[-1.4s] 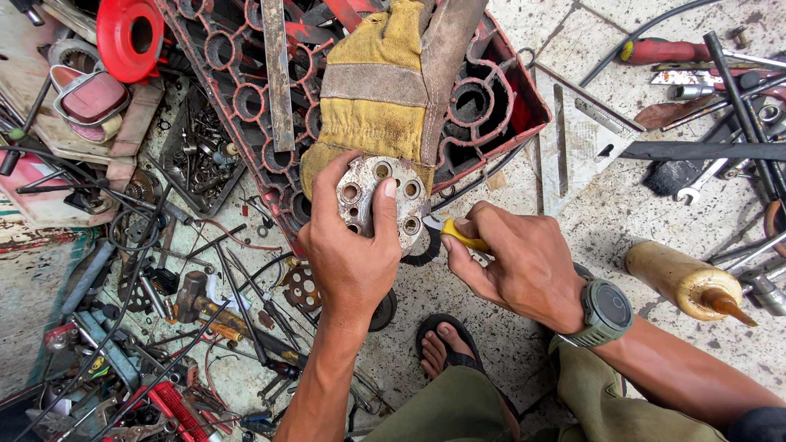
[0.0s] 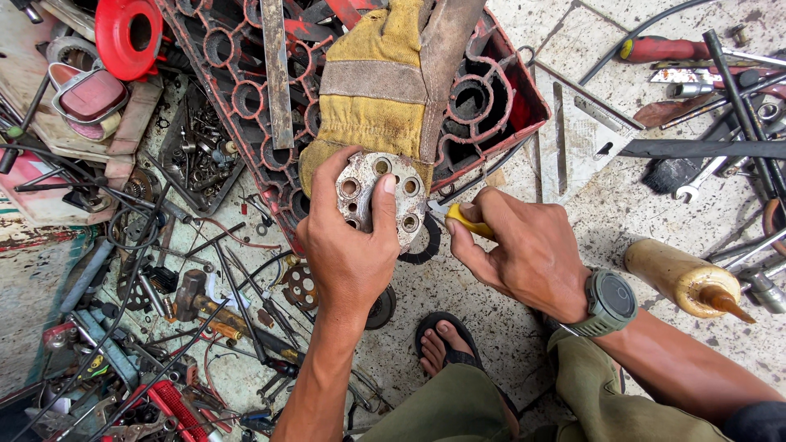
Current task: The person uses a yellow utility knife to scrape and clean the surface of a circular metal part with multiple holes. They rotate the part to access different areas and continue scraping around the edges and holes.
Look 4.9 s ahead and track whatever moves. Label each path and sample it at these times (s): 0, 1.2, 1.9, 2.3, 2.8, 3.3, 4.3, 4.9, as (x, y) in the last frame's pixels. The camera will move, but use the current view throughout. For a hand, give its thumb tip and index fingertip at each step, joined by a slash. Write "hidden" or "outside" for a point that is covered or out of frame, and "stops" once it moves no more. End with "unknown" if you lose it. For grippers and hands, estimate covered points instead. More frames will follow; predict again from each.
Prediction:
yellow utility knife: (472, 222) (469, 229) (467, 232) (466, 236) (464, 245) (469, 234) (460, 230) (459, 230)
right hand: (455, 230)/(486, 233) (451, 240)/(484, 239) (450, 243)/(482, 242) (450, 247)/(480, 245) (445, 256)/(477, 255) (451, 245)/(482, 242) (442, 242)/(472, 237) (439, 242)/(471, 238)

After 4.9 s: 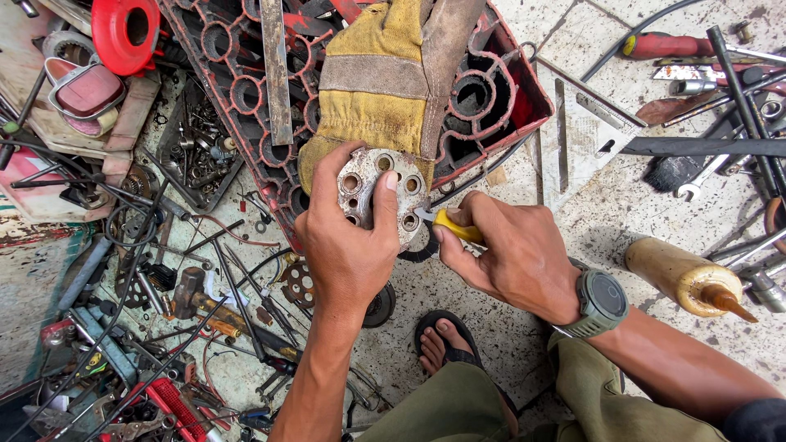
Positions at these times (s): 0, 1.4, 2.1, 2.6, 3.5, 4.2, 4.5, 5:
yellow utility knife: (461, 227) (456, 231) (456, 232) (447, 232) (447, 228) (435, 230) (430, 237) (439, 226)
left hand: (388, 180)/(363, 151) (388, 180)/(362, 151) (388, 180)/(362, 151) (352, 180)/(352, 152) (350, 200)/(329, 171) (343, 188)/(327, 179) stops
right hand: (440, 239)/(472, 235) (437, 244)/(467, 237) (436, 244)/(468, 238) (431, 245)/(458, 243) (429, 238)/(460, 237) (420, 240)/(448, 245) (414, 248)/(442, 250) (422, 235)/(458, 239)

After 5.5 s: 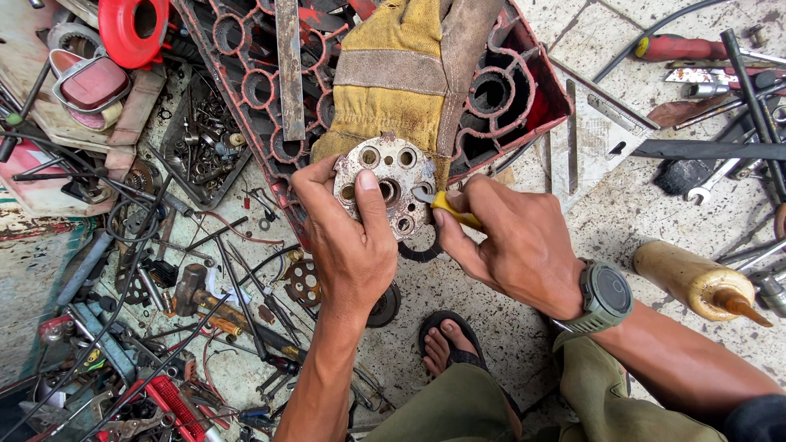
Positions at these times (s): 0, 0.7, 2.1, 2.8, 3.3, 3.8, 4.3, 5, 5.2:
yellow utility knife: (459, 212) (459, 209) (462, 175) (452, 177) (454, 179) (455, 177) (504, 171) (481, 196) (481, 193)
left hand: (361, 182)/(344, 170) (362, 180)/(345, 171) (377, 181)/(358, 166) (380, 182)/(358, 165) (383, 182)/(360, 165) (382, 181)/(359, 163) (389, 170)/(381, 142) (396, 152)/(395, 130) (396, 152)/(396, 131)
right hand: (441, 218)/(473, 228) (442, 217)/(475, 222) (458, 180)/(495, 183) (447, 189)/(485, 180) (457, 190)/(488, 180) (460, 188)/(485, 180) (482, 193)/(463, 155) (485, 224)/(473, 187) (485, 219)/(477, 185)

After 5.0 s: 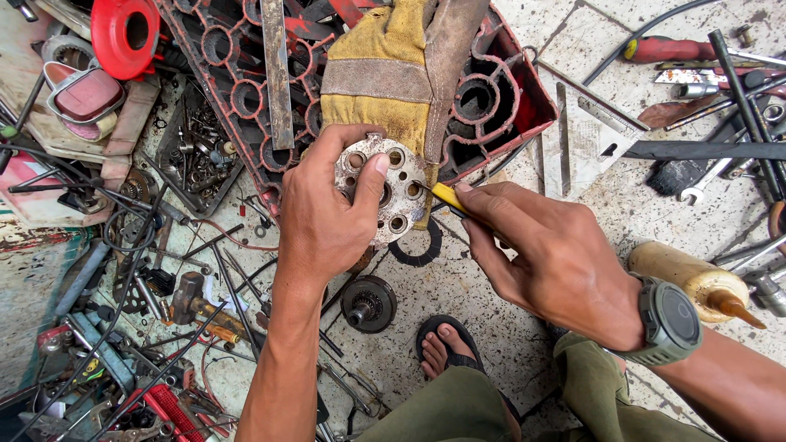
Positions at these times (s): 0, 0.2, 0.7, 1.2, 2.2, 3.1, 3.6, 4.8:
yellow utility knife: (464, 205) (464, 202) (448, 211) (465, 217) (495, 207) (562, 177) (514, 207) (502, 237)
left hand: (380, 162)/(379, 140) (380, 162)/(380, 140) (381, 164)/(377, 142) (380, 164)/(377, 141) (378, 161)/(378, 142) (367, 159)/(362, 140) (371, 160)/(365, 141) (377, 160)/(377, 140)
right hand: (469, 233)/(456, 196) (470, 227)/(460, 194) (458, 242)/(449, 209) (464, 243)/(443, 212) (486, 222)/(472, 199) (556, 180)/(551, 148) (467, 201)/(480, 183) (446, 230)/(443, 198)

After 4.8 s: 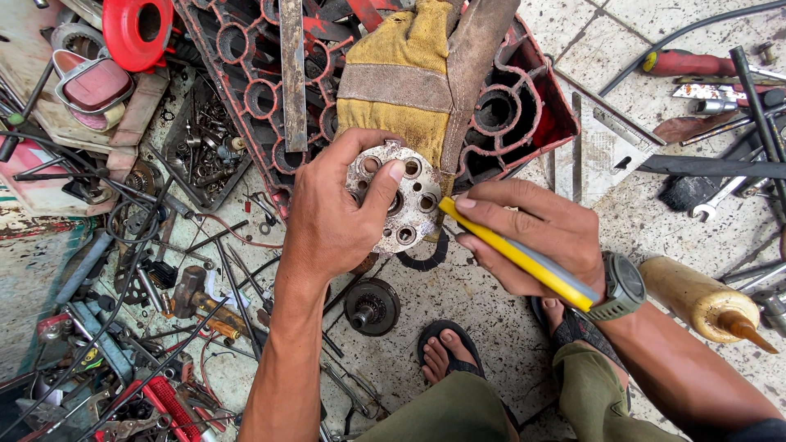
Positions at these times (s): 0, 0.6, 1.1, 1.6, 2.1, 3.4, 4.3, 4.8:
round metal plate with holes: (393, 198) (392, 199) (392, 200) (391, 199) (392, 202) (406, 203) (409, 203) (414, 204)
yellow utility knife: (521, 254) (524, 253) (527, 241) (529, 243) (530, 236) (521, 283) (528, 267) (529, 272)
left hand: (395, 169)/(395, 149) (395, 170)/(395, 150) (396, 172)/(395, 152) (397, 172)/(397, 152) (399, 174)/(396, 152) (412, 185)/(405, 159) (417, 188)/(407, 159) (423, 188)/(413, 162)
right hand: (463, 244)/(462, 212) (461, 252)/(454, 216) (463, 245)/(454, 208) (464, 246)/(453, 213) (466, 241)/(455, 208) (464, 261)/(463, 226) (470, 256)/(465, 221) (467, 263)/(469, 223)

